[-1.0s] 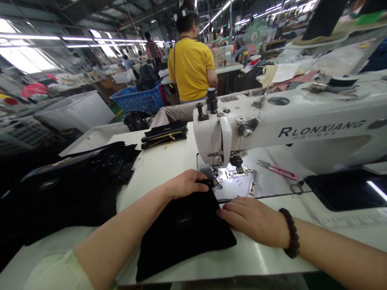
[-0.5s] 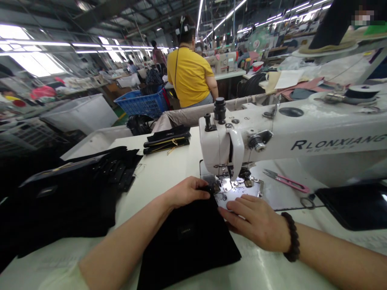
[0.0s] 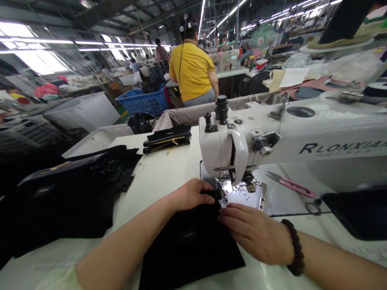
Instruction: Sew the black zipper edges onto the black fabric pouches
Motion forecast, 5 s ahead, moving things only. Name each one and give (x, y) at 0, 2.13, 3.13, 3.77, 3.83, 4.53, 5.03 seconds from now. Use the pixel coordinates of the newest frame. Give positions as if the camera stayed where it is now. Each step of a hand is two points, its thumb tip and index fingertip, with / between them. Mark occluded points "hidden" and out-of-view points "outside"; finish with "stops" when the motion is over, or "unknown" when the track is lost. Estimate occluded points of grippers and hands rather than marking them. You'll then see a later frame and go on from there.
black fabric pouch: (189, 237) (196, 203) stops
right hand: (234, 232)/(227, 236) (230, 202)/(228, 206) (227, 214)/(226, 217) (228, 213)/(227, 217) (228, 213)/(227, 217) (225, 210)/(224, 214) (225, 215)/(223, 216)

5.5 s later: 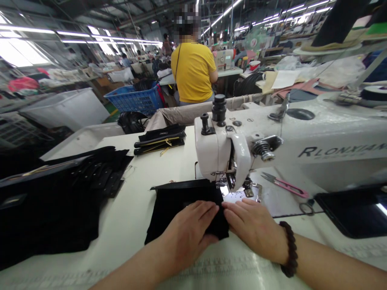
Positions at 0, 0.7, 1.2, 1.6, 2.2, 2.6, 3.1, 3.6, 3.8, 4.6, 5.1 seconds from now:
black fabric pouch: (186, 208) (187, 208) (185, 206) (184, 205) (185, 195) (185, 195) (185, 196) stops
metal swing-away seam guide: (259, 193) (259, 193) (259, 193) (259, 193) (259, 193) (242, 209) (232, 194) stops
left hand: (217, 243)/(221, 212) (196, 207)/(206, 197) (211, 223)/(224, 215) (209, 225)/(223, 216) (210, 210)/(221, 204) (208, 210)/(220, 205) (211, 211)/(219, 207) (212, 217)/(220, 215) (214, 222)/(222, 218) (219, 225)/(224, 222) (219, 225)/(224, 222)
right hand: (228, 218)/(226, 220) (231, 224)/(222, 222) (225, 237)/(224, 241) (229, 238)/(226, 243) (229, 223)/(222, 222) (247, 213)/(248, 209) (228, 221)/(228, 214) (230, 230)/(226, 230) (230, 231)/(229, 233) (231, 235)/(235, 237) (229, 224)/(229, 225)

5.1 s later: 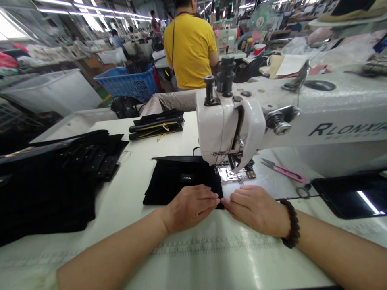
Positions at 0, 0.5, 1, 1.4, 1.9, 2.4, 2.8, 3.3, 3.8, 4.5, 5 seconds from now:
black fabric pouch: (184, 181) (184, 180) (184, 180) (183, 180) (184, 169) (185, 168) (185, 168) (184, 169) (183, 169) (184, 161) (183, 159)
left hand: (217, 206)/(221, 204) (216, 209)/(222, 207) (217, 202)/(223, 203) (218, 207)/(224, 208) (215, 193)/(219, 195) (214, 192)/(219, 193) (215, 193)/(220, 196) (213, 189)/(219, 193) (217, 196)/(219, 197) (216, 181)/(217, 184) (212, 172)/(213, 174)
right hand: (227, 206)/(226, 207) (229, 213)/(230, 214) (226, 205)/(225, 207) (228, 209)/(227, 211) (225, 202)/(219, 196) (229, 194)/(225, 196) (225, 196)/(222, 197) (223, 193)/(223, 196) (226, 203)/(222, 203) (222, 190)/(219, 186) (223, 191)/(219, 187)

